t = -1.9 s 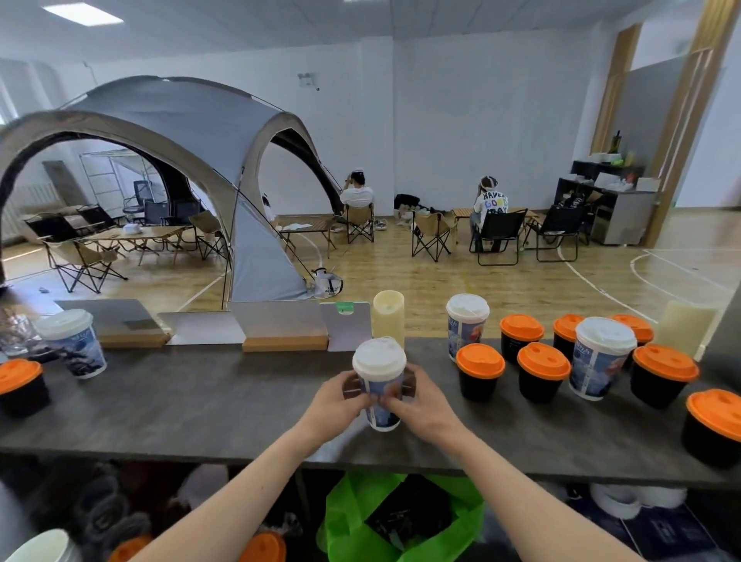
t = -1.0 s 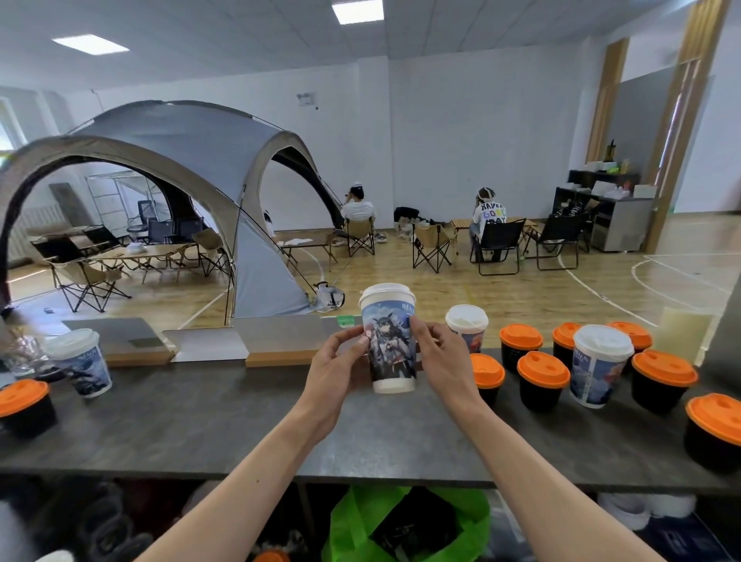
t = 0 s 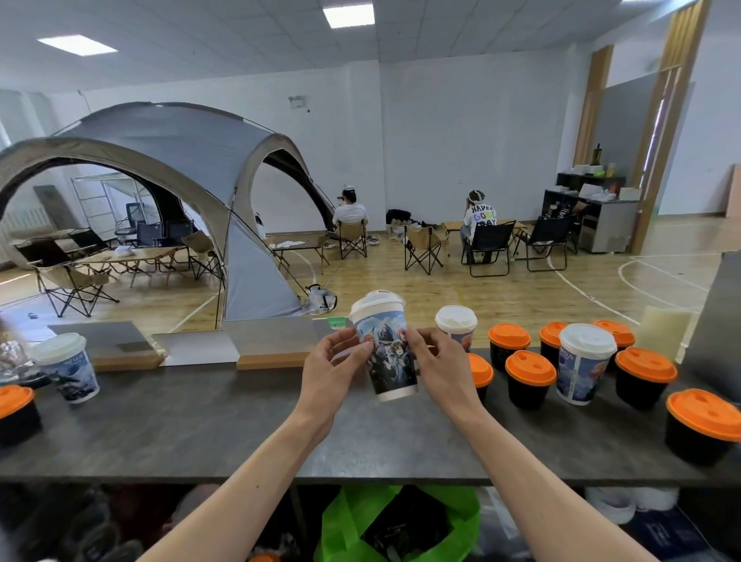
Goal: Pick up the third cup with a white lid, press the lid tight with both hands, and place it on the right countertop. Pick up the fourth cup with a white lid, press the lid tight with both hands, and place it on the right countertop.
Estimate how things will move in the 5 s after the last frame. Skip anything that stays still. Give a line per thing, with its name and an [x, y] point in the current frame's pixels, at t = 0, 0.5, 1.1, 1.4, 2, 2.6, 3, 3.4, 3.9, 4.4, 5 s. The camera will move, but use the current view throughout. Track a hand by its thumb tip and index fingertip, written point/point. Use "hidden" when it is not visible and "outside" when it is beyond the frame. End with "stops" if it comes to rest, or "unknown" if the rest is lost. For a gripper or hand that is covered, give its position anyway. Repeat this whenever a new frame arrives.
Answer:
printed paper cup with white lid: [387, 345] [491, 370] [619, 399] [617, 409] stops
printed paper cup with white lid: [68, 369] [68, 369] [68, 369] [68, 369] [68, 369] [68, 369] [68, 369] [90, 359] [272, 362] [366, 405] [367, 404]
left hand: [371, 347]/[357, 334] [461, 411]/[466, 351] [619, 441]/[596, 375] [601, 463]/[587, 393] [418, 400]/[416, 358] [90, 393]/[87, 358] [39, 363]/[25, 333] [73, 356]/[67, 338] [258, 352]/[255, 330] [359, 404]/[354, 376] [357, 376]/[346, 350]
right hand: [407, 329]/[405, 336] [517, 400]/[513, 358] [645, 438]/[652, 399] [646, 447]/[653, 410] [456, 404]/[452, 383] [132, 386]/[138, 353] [66, 367]/[73, 328] [88, 369]/[92, 331] [284, 356]/[283, 332] [373, 385]/[376, 375] [374, 373]/[372, 355]

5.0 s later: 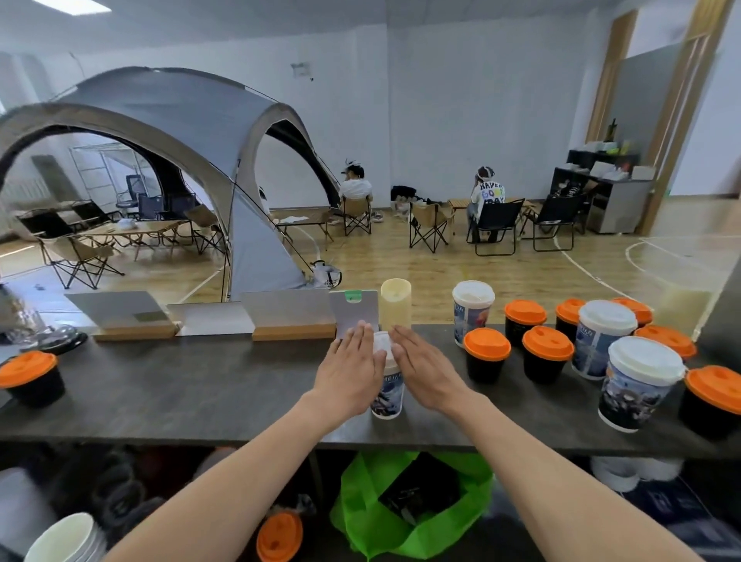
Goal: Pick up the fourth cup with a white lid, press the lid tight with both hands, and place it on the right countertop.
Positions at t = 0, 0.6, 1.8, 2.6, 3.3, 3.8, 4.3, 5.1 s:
printed paper cup with white lid: [387, 375] [388, 379] [384, 376] [379, 373] [374, 309] [376, 301] [381, 303] [403, 316]
left hand: [380, 348]/[367, 323] [371, 347]/[367, 327] [370, 335]/[360, 311] [363, 339]/[358, 307] [344, 305]/[354, 297] [347, 300]/[352, 289] [357, 310]/[355, 293] [387, 319]/[381, 294]
right hand: [396, 344]/[393, 327] [387, 345]/[388, 324] [391, 330]/[395, 315] [386, 338]/[393, 316] [389, 297]/[394, 301] [391, 293]/[402, 291] [403, 286]/[405, 297] [424, 311]/[432, 301]

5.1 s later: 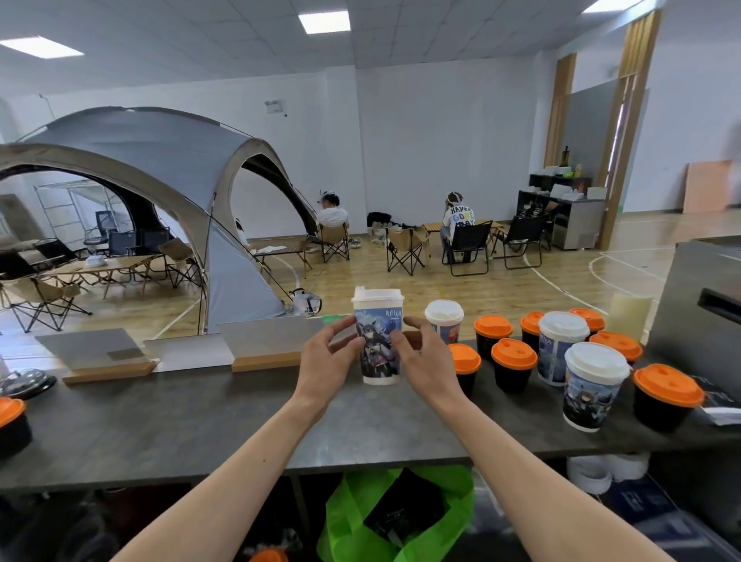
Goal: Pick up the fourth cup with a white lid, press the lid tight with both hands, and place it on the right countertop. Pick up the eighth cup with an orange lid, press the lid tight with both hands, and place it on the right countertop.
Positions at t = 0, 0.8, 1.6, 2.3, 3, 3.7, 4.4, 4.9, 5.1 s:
printed paper cup with white lid: [379, 336] [527, 387] stops
black cup with orange lid: [10, 426] [10, 426] [10, 426] [10, 426] [92, 394] [356, 389] [362, 396] stops
left hand: [362, 339]/[356, 316] [510, 434]/[510, 394] [345, 403]/[334, 377] outside [68, 399]/[67, 385] [345, 392]/[341, 374] [362, 391]/[348, 366] [342, 389]/[344, 363] [357, 389]/[351, 363]
right hand: [396, 330]/[403, 320] [551, 419]/[550, 390] [387, 416]/[383, 400] [42, 439]/[51, 399] [86, 415]/[96, 376] [372, 406]/[366, 371] [367, 412]/[369, 363] [380, 398]/[375, 369] [370, 403]/[362, 353]

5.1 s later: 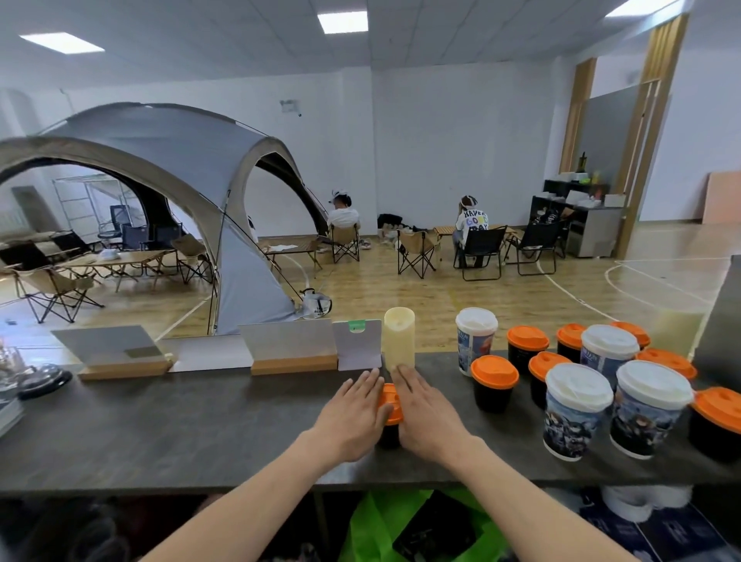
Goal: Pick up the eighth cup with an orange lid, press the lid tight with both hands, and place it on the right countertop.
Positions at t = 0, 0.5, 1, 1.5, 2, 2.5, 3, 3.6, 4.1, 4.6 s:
black cup with orange lid: [389, 414] [390, 415] [393, 413] [398, 415] [393, 411] [392, 343] [401, 338] [402, 340] [412, 349] [436, 373]
left hand: [390, 402]/[382, 373] [373, 405]/[375, 372] [400, 411]/[386, 378] [394, 409]/[386, 376] [382, 429]/[369, 385] [373, 341]/[375, 343] [377, 343]/[379, 338] [379, 340]/[381, 340] [394, 349]/[386, 340] [422, 393]/[411, 360]
right hand: [404, 418]/[395, 363] [407, 420]/[407, 376] [402, 434]/[401, 374] [414, 440]/[401, 376] [401, 427]/[416, 379] [417, 331]/[414, 347] [423, 322]/[416, 352] [425, 333]/[427, 338] [434, 340]/[439, 341] [453, 398]/[470, 344]

